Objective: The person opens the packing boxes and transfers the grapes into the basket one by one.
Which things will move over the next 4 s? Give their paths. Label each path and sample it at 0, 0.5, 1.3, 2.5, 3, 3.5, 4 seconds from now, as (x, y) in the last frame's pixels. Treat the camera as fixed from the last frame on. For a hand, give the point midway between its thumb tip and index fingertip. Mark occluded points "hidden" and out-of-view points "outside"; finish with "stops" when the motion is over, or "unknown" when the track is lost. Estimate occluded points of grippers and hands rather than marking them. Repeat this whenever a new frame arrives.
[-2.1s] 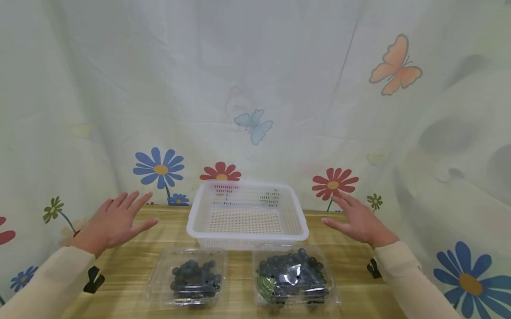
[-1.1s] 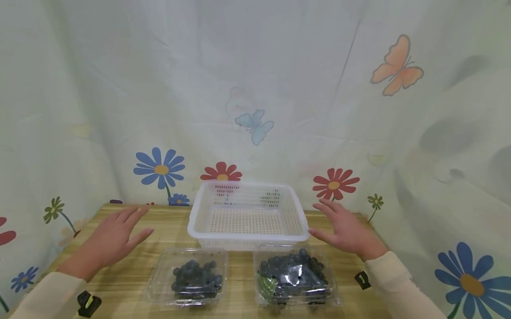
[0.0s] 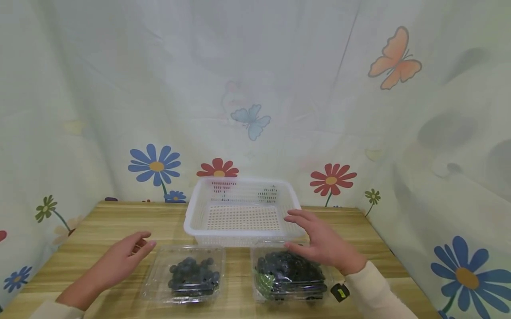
left hand: (153, 235) (154, 246) (155, 252) (153, 261) stops
right hand: (279, 230) (266, 239) (247, 249) (224, 262) (217, 270) (209, 276) (197, 284)

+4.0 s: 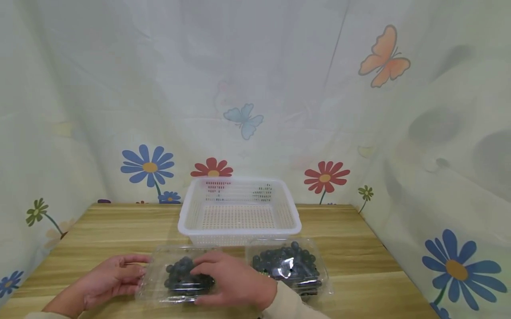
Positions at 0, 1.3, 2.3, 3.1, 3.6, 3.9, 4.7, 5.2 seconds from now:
right hand: (192, 283) (177, 288) (181, 289) (177, 286) (168, 285) stops

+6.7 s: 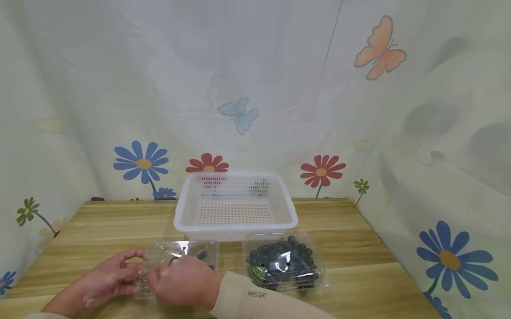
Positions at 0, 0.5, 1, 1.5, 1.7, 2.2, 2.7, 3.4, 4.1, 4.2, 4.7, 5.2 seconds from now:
right hand: (157, 273) (159, 273) (162, 277) (178, 276) (184, 274) (193, 274) (189, 268) (189, 270) (191, 268) (192, 268) (192, 265) (181, 255)

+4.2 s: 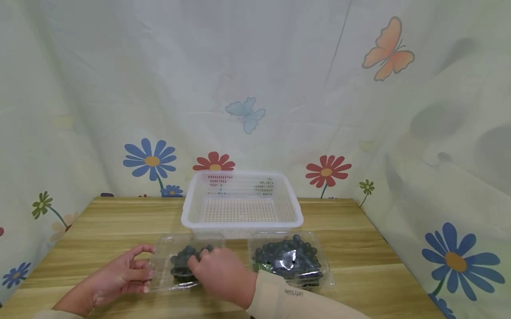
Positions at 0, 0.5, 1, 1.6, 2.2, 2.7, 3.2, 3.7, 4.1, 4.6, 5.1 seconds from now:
clear plastic clamshell box: (188, 262) (188, 262) (187, 263) (185, 263) (179, 273) (178, 272) (176, 274) (172, 276) (169, 277) stops
small bunch of dark grapes: (194, 264) (194, 264) (193, 266) (190, 270) (174, 287) (170, 286) (169, 289) (165, 291) (159, 292) (154, 291) (153, 287)
left hand: (153, 258) (154, 258) (157, 262) (150, 266) (142, 260) (144, 254) unknown
right hand: (198, 263) (199, 261) (189, 251) (183, 237) (188, 230) (194, 229) (192, 228) (190, 231) (193, 239) (207, 246) (214, 254)

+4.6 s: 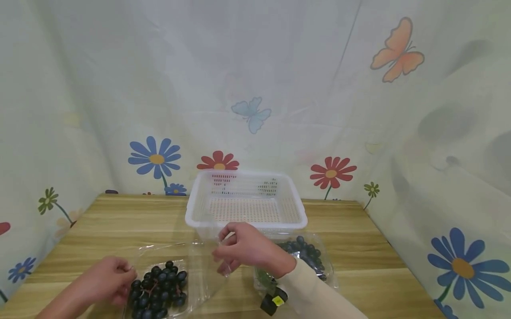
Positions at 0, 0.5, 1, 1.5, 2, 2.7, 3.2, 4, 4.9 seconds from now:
small bunch of dark grapes: (158, 290) (157, 286) (153, 283) (151, 282) (151, 281) stops
left hand: (134, 274) (138, 265) (135, 260) (135, 257) (135, 258) (135, 258) (136, 257) (138, 256) (141, 257)
right hand: (211, 246) (218, 254) (222, 260) (223, 262) (229, 253) (231, 244) (221, 246) (210, 249) (186, 253)

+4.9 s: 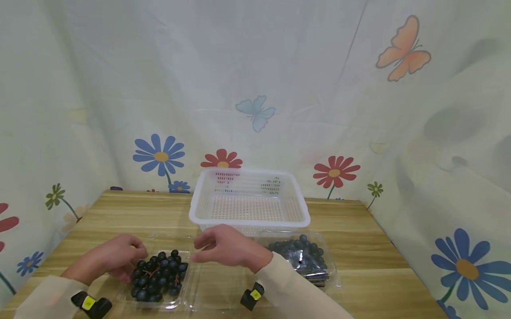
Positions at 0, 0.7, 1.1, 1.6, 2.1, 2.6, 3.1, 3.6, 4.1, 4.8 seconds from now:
right hand: (190, 250) (177, 251) (177, 248) (171, 245) (166, 246) (162, 249) (161, 252) (158, 258) (157, 265) (161, 269)

